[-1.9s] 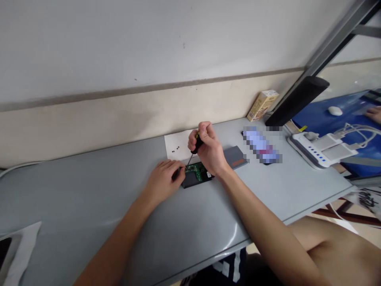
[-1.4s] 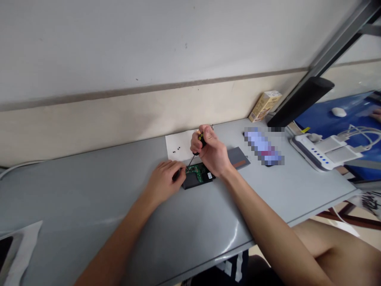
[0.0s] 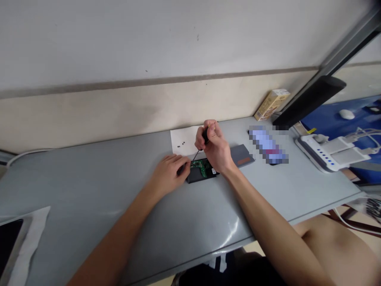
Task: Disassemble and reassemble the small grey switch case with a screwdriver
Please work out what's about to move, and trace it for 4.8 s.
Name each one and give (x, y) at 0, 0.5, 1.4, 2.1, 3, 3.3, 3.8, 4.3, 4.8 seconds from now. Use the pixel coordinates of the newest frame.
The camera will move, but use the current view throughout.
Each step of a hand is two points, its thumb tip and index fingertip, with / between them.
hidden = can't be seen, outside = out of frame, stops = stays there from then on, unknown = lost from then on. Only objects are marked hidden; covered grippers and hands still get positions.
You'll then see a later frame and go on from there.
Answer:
right hand: (209, 122)/(207, 131) (219, 117)/(204, 130) (220, 118)/(207, 134) (220, 118)/(208, 135) (214, 121)/(205, 137) stops

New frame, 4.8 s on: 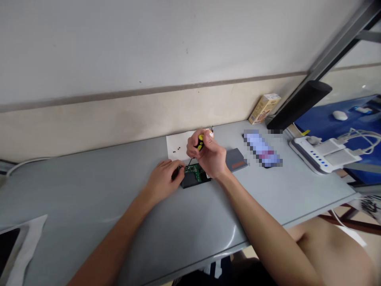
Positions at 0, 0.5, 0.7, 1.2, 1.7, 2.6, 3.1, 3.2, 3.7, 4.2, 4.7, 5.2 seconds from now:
black and yellow screwdriver: (198, 146) (199, 146) (199, 145) (198, 146) (199, 146) (198, 147) (197, 147) (199, 146) (200, 144) (205, 141) (229, 134) (236, 149)
left hand: (181, 170)/(185, 170) (181, 170)/(185, 170) (182, 170)/(185, 169) (182, 170)/(185, 169) (182, 169)/(183, 170) (181, 168)/(183, 170) (182, 169)/(183, 170) (182, 168)/(183, 170) (182, 168)/(183, 169) (183, 168)/(184, 168) (184, 159)/(186, 159) (197, 157)/(197, 149)
right hand: (204, 130)/(197, 146) (205, 128)/(198, 145) (204, 128)/(199, 144) (203, 127)/(198, 145) (207, 127)/(200, 144) (206, 128)/(199, 144) (206, 128)/(199, 145) (206, 128)/(199, 144) (207, 129)/(200, 143) (216, 123)/(207, 138) (249, 118)/(241, 125) (268, 139)/(257, 146)

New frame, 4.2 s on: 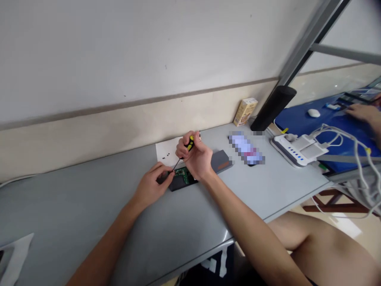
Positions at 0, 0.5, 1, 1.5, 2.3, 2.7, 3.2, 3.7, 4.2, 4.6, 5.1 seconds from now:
black and yellow screwdriver: (188, 147) (211, 138) (219, 151) (227, 163) (223, 177) (224, 177) (223, 180) (225, 180) (227, 182) stops
green circuit board: (186, 176) (186, 176) (186, 176) (184, 177) (206, 202) (204, 200) stops
left hand: (172, 173)/(173, 173) (173, 165)/(175, 165) (185, 162)/(185, 154) (189, 184)/(187, 165) (210, 211)/(216, 193) (186, 181)/(190, 172) (165, 174)/(169, 172) (161, 172)/(166, 171) (162, 172)/(167, 171) (148, 172)/(152, 174) (153, 174)/(156, 180)
right hand: (196, 130)/(189, 144) (228, 123)/(221, 130) (242, 141)/(234, 147) (224, 163)/(221, 160) (216, 178)/(209, 169) (218, 176)/(211, 169) (217, 180)/(209, 171) (218, 178)/(209, 172) (220, 181)/(213, 177) (221, 183)/(215, 182) (221, 181)/(216, 181)

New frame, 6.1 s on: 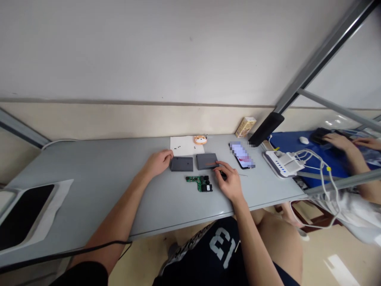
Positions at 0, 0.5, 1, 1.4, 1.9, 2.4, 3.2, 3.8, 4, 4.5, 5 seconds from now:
black and yellow screwdriver: (224, 176) (223, 176) (223, 175) (222, 176) (219, 176) (216, 175) (219, 176) (214, 184) stops
left hand: (168, 157)/(172, 160) (170, 155)/(174, 157) (171, 155)/(175, 158) (170, 155)/(174, 157) (174, 160)/(177, 161) (169, 151)/(172, 154) (175, 157)/(170, 166) (175, 157)/(167, 166) (175, 156)/(168, 165) stops
right hand: (217, 171)/(214, 172) (216, 171)/(213, 172) (216, 172)/(213, 172) (215, 171)/(212, 172) (213, 172)/(211, 173) (210, 172)/(208, 171) (213, 173)/(209, 170) (206, 186)/(204, 179) (205, 186)/(203, 178) (205, 184)/(203, 177) (206, 182)/(203, 174)

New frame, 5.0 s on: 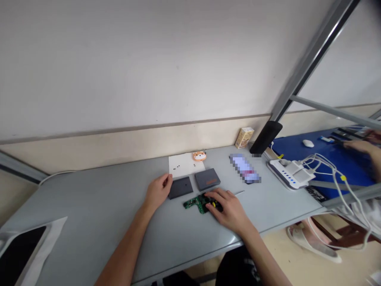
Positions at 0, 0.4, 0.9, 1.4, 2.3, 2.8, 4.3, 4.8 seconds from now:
black and yellow screwdriver: (217, 205) (220, 201) (220, 201) (221, 198) (219, 206) (218, 208) (199, 180) (197, 187)
green circuit board: (200, 203) (202, 202) (202, 202) (202, 202) (202, 204) (202, 204) (188, 178) (185, 186)
left hand: (173, 177)/(167, 187) (172, 177)/(167, 186) (170, 176)/(166, 186) (173, 177)/(170, 185) (174, 177)/(172, 185) (174, 179)/(172, 186) (169, 191)/(170, 189) (169, 191)/(171, 189)
right hand: (210, 205)/(206, 196) (213, 198)/(210, 184) (214, 199)/(210, 184) (215, 195)/(212, 182) (208, 211)/(207, 198) (206, 215)/(206, 199) (192, 188)/(191, 182) (189, 195)/(188, 187)

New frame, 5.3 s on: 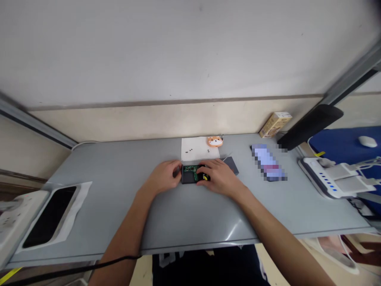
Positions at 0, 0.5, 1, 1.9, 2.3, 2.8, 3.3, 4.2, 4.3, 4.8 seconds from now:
black and yellow screwdriver: (207, 176) (234, 165) (227, 152) (229, 151) (223, 155) (222, 156) (219, 158) stops
left hand: (179, 172)/(180, 173) (198, 177)/(200, 164) (198, 181)/(203, 165) (199, 180)/(203, 167) (194, 166)/(195, 160) (192, 164)/(193, 165) (192, 166)/(193, 167) (191, 168)/(193, 170) stops
right hand: (198, 183)/(197, 174) (241, 155)/(227, 156) (231, 145)/(224, 150) (238, 143)/(228, 149) (240, 142)/(226, 151) (236, 143)/(224, 152) (231, 145)/(221, 155) stops

